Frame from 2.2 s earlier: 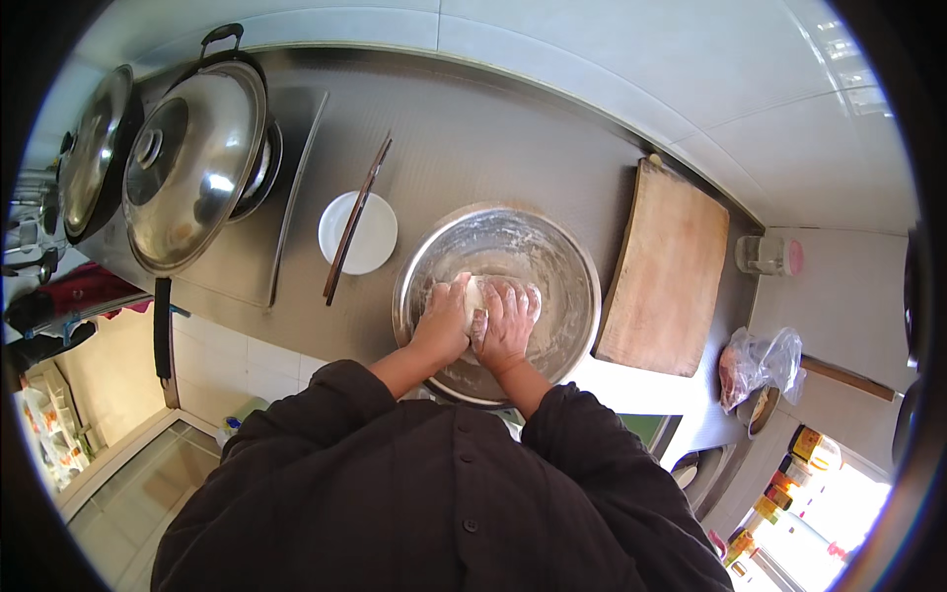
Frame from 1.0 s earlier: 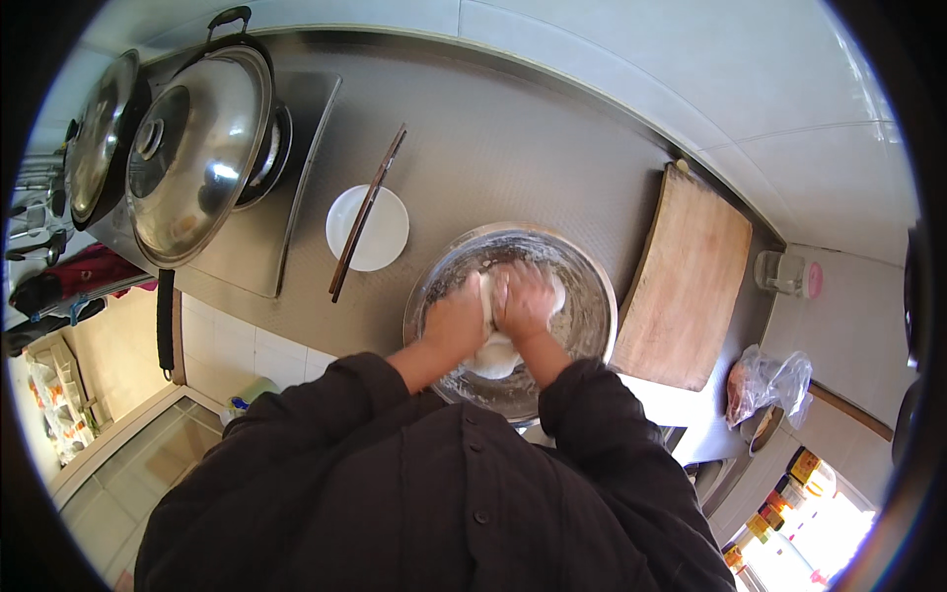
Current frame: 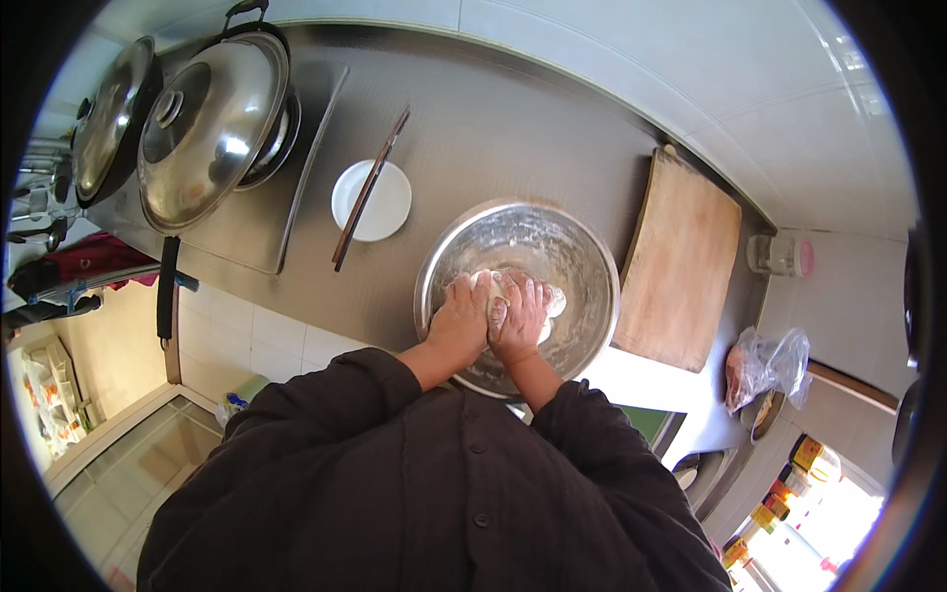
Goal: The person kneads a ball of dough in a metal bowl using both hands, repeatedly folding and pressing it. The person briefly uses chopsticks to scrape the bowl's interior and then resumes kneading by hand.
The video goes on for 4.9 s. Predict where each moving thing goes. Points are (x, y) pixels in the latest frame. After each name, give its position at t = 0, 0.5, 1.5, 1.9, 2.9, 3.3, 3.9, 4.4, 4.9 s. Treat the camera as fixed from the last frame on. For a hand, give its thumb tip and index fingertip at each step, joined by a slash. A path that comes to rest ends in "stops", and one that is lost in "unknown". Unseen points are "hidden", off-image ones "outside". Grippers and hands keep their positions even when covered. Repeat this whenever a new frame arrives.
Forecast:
ball of white dough: (503, 303) (505, 270) (507, 277) (505, 266) (505, 266) (505, 266) (512, 269) (528, 285) (516, 291)
left hand: (484, 319)/(487, 278) (491, 254)/(475, 235) (496, 266)/(483, 240) (530, 290)/(525, 281) (510, 271)/(519, 270) (558, 304)/(551, 285) (504, 277)/(500, 275) (520, 310)/(501, 256) (494, 291)/(482, 268)
right hand: (496, 297)/(501, 277) (507, 209)/(512, 225) (507, 223)/(514, 231) (520, 265)/(554, 242) (561, 291)/(545, 268) (564, 288)/(535, 270) (577, 252)/(577, 250) (576, 222)/(568, 240) (498, 292)/(513, 264)

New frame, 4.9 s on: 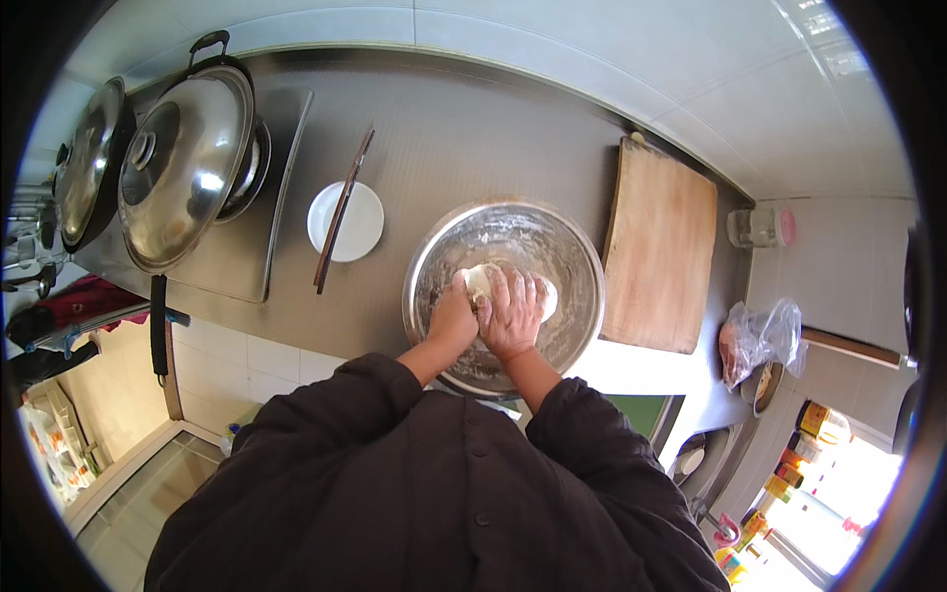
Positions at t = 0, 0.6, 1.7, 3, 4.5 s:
ball of white dough: (500, 295) (494, 278) (494, 284) (491, 286) (509, 326)
left hand: (478, 296)/(464, 276) (489, 276)/(472, 256) (474, 275)/(455, 251) (493, 314)/(471, 259) (494, 340)/(499, 300)
right hand: (480, 298)/(493, 268) (496, 230)/(498, 240) (508, 215)/(521, 234) (512, 257)/(503, 263) (505, 323)/(514, 304)

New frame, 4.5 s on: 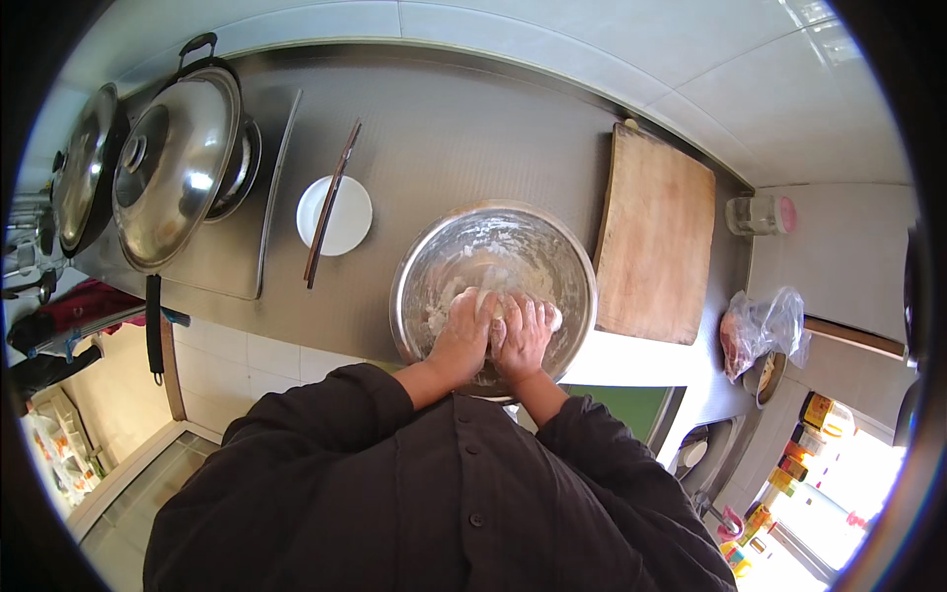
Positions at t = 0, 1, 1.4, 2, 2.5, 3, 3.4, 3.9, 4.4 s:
ball of white dough: (500, 317) (490, 309) (477, 278) (487, 318) (472, 285) (483, 322) (471, 290) (486, 286) (483, 292)
left hand: (485, 332)/(489, 291) (475, 338)/(479, 293) (472, 261)/(460, 245) (483, 348)/(472, 289) (455, 278)/(436, 252) (486, 346)/(476, 282) (463, 304)/(460, 270) (472, 310)/(464, 269) (471, 302)/(466, 254)
right hand: (495, 314)/(504, 294) (478, 309)/(485, 291) (464, 218)/(477, 224) (490, 295)/(497, 290) (458, 230)/(465, 236) (491, 300)/(497, 294) (470, 269)/(474, 259) (431, 257)/(432, 253) (460, 232)/(462, 230)

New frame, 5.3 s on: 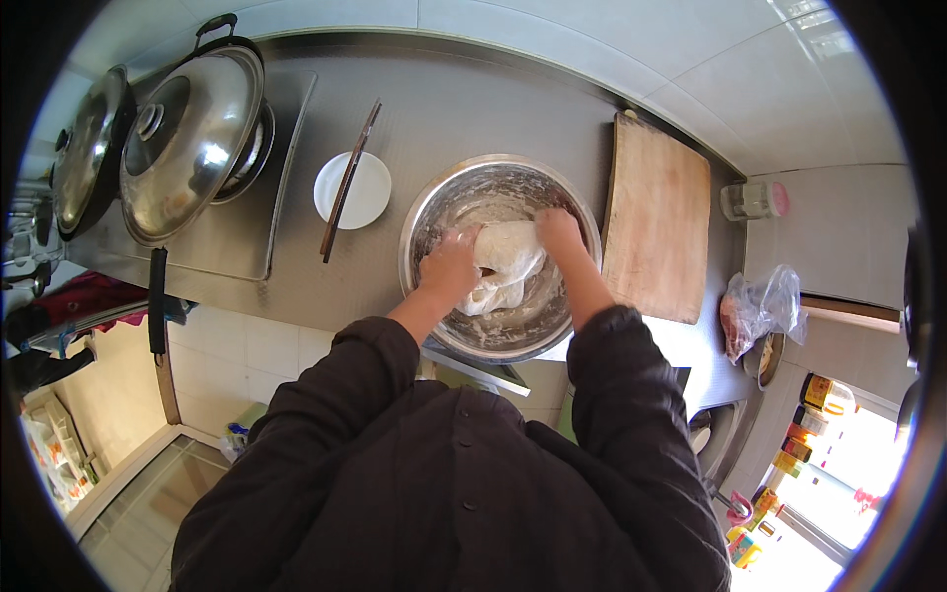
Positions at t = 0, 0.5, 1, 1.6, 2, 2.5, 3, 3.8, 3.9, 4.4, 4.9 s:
ball of white dough: (500, 265) (489, 225) (488, 221) (492, 225) (488, 223) (496, 226) (499, 239) (495, 270) (492, 260) (490, 240) (498, 284)
left hand: (481, 271)/(477, 228) (466, 220)/(476, 223) (458, 216)/(472, 220) (465, 214)/(478, 221) (464, 216)/(470, 223) (471, 216)/(474, 215) (485, 233)/(484, 219) (488, 290)/(466, 257) (487, 286)/(457, 257) (495, 256)/(458, 235) (485, 308)/(479, 260)
right hand: (532, 215)/(536, 221) (523, 274)/(525, 272) (523, 266)/(523, 263) (474, 304)/(474, 285) (483, 317)/(474, 310) (496, 304)/(507, 290) (522, 243)/(531, 225) (492, 268)/(515, 237) (490, 255)/(507, 227) (513, 188)/(503, 200) (480, 285)/(488, 265)

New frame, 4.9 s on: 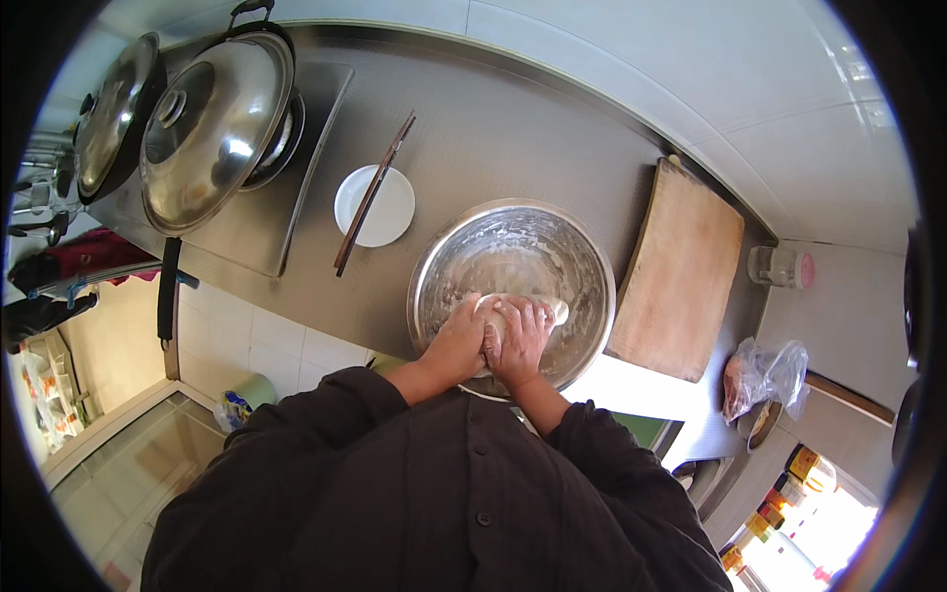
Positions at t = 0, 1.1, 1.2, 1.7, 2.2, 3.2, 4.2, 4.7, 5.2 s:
ball of white dough: (507, 320) (495, 332) (500, 322) (507, 283) (511, 324) (527, 300) (500, 275) (501, 312) (494, 287)
left hand: (491, 339)/(493, 292) (495, 342)/(489, 288) (493, 332)/(488, 283) (491, 272)/(483, 243) (493, 345)/(491, 303) (510, 318)/(485, 266) (495, 273)/(487, 230) (480, 334)/(480, 299) (492, 285)/(473, 250)
right hand: (489, 319)/(500, 299) (513, 305)/(524, 292) (496, 322)/(513, 295) (514, 229)/(518, 240) (493, 328)/(506, 313) (580, 228)/(563, 260) (510, 218)/(513, 228) (491, 298)/(500, 291) (490, 216)/(510, 226)

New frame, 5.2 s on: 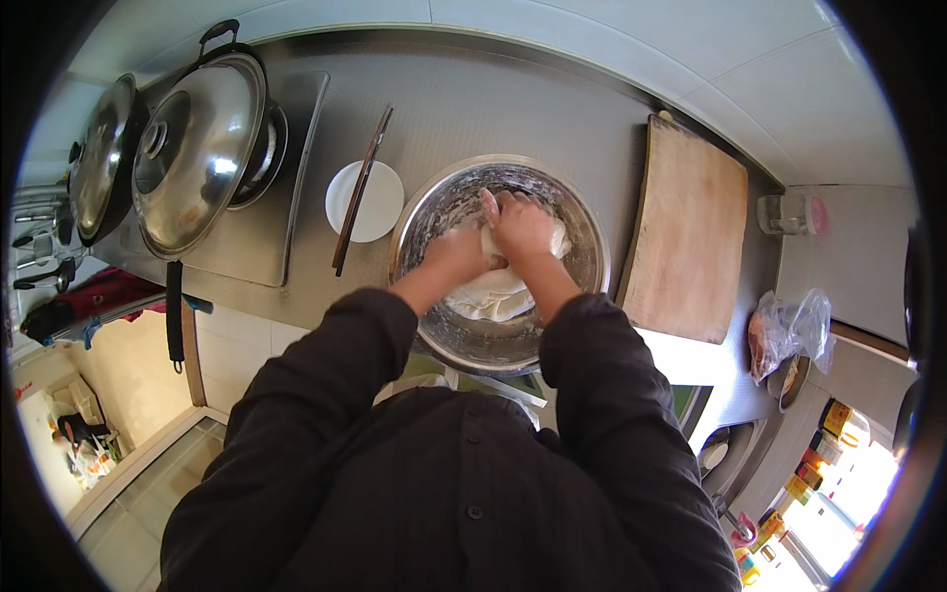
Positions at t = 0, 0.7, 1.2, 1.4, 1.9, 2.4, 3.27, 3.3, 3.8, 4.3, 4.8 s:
ball of white dough: (500, 269) (489, 300) (492, 276) (506, 289) (492, 281) (509, 268) (502, 251) (501, 252) (510, 300) (505, 265) (510, 312)
left hand: (498, 268)/(474, 234) (479, 300)/(465, 264) (494, 262)/(470, 222) (510, 322)/(499, 251) (477, 285)/(468, 240) (499, 280)/(470, 229) (487, 237)/(471, 211) (492, 241)/(473, 209) (489, 321)/(490, 277) (500, 252)/(481, 224) (509, 337)/(502, 271)
right hand: (485, 197)/(508, 205) (476, 291)/(486, 265) (493, 207)/(496, 213) (530, 270)/(526, 282) (478, 248)/(485, 235) (538, 184)/(515, 212) (491, 197)/(499, 204) (490, 196)/(498, 204) (493, 293)/(505, 274) (504, 199)/(518, 210) (510, 297)/(525, 287)

